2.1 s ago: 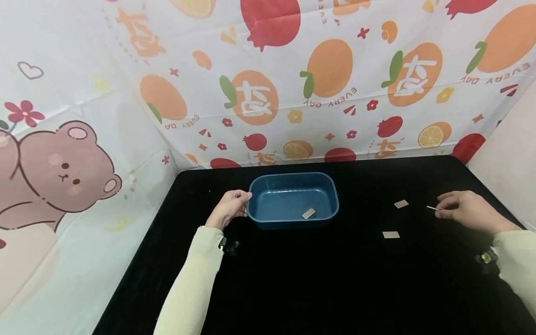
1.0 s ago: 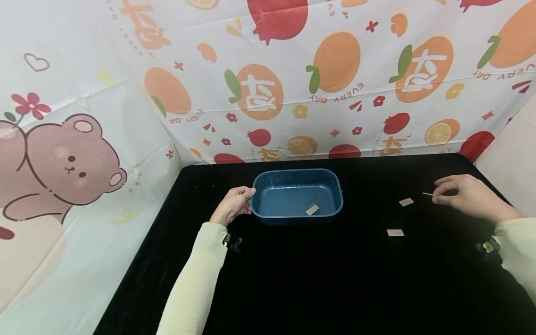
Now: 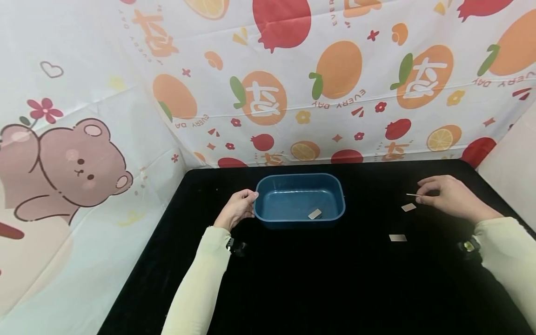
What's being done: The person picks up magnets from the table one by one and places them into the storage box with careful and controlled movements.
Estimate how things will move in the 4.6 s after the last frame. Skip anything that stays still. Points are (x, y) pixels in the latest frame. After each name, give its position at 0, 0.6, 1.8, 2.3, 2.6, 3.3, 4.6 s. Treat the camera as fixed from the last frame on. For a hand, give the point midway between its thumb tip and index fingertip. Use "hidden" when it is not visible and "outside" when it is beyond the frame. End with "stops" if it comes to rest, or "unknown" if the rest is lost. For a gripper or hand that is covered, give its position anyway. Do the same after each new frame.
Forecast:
small flat silver magnet: (412, 195) (396, 194) (382, 191) (377, 191) (374, 190) (361, 188) (317, 193)
right hand: (405, 200) (389, 200) (376, 195) (370, 195) (368, 193) (354, 190) (308, 193)

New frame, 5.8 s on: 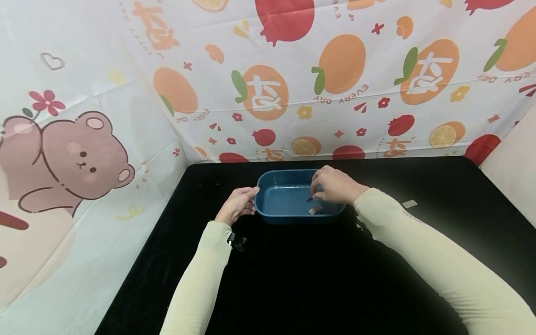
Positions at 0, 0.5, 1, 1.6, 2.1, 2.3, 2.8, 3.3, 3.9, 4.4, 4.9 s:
right hand: (299, 197) (296, 197) (306, 186) (326, 178) (338, 181) (345, 179) (366, 175) (379, 183) (390, 201) (392, 208) (395, 217)

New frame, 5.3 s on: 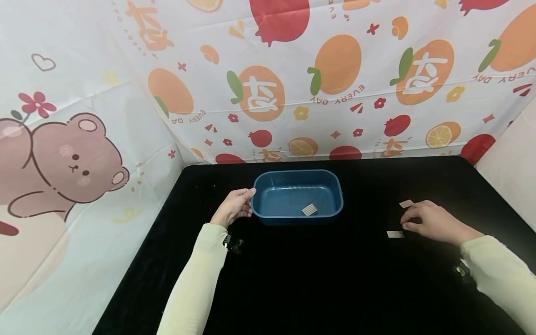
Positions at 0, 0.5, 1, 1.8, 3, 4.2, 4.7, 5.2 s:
small flat silver magnet: (395, 234) (394, 233) (394, 234) (394, 230) (389, 230) (390, 224) (390, 215) (394, 205)
right hand: (390, 227) (387, 235) (386, 235) (389, 237) (383, 236) (381, 228) (382, 219) (386, 211)

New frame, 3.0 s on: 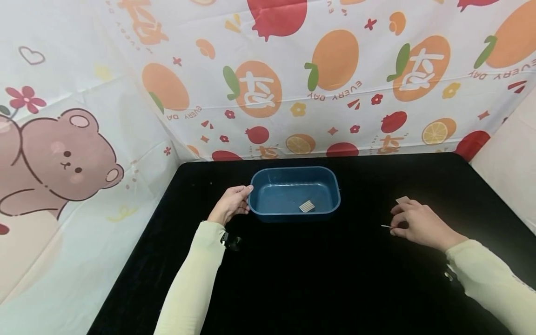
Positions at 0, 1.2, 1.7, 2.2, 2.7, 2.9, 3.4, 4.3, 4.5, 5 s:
small flat silver magnet: (386, 226) (387, 220) (387, 211) (391, 201) (390, 196) (388, 194) (378, 190) (365, 186) (361, 184) (350, 181)
right hand: (380, 233) (378, 225) (379, 215) (383, 207) (382, 203) (381, 202) (371, 195) (357, 190) (353, 188) (342, 184)

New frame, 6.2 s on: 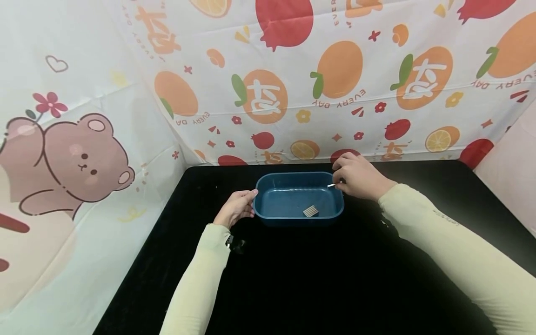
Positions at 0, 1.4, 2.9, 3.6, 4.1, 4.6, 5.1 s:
small flat silver magnet: (331, 185) (317, 188) (308, 194) (309, 200) (310, 208) stops
right hand: (321, 186) (306, 189) (297, 195) (296, 198) (294, 196) (303, 191) (316, 183)

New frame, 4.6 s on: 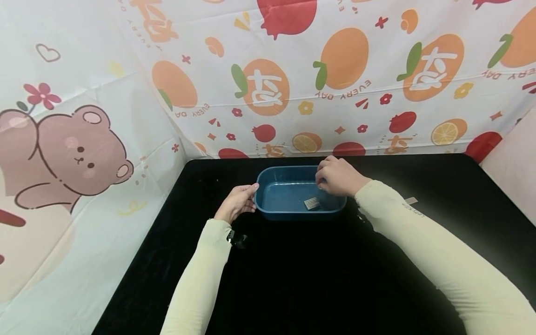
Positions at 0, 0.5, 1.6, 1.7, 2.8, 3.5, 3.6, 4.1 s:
right hand: (304, 186) (318, 178) (365, 177) (372, 179) (407, 193) (401, 200) stops

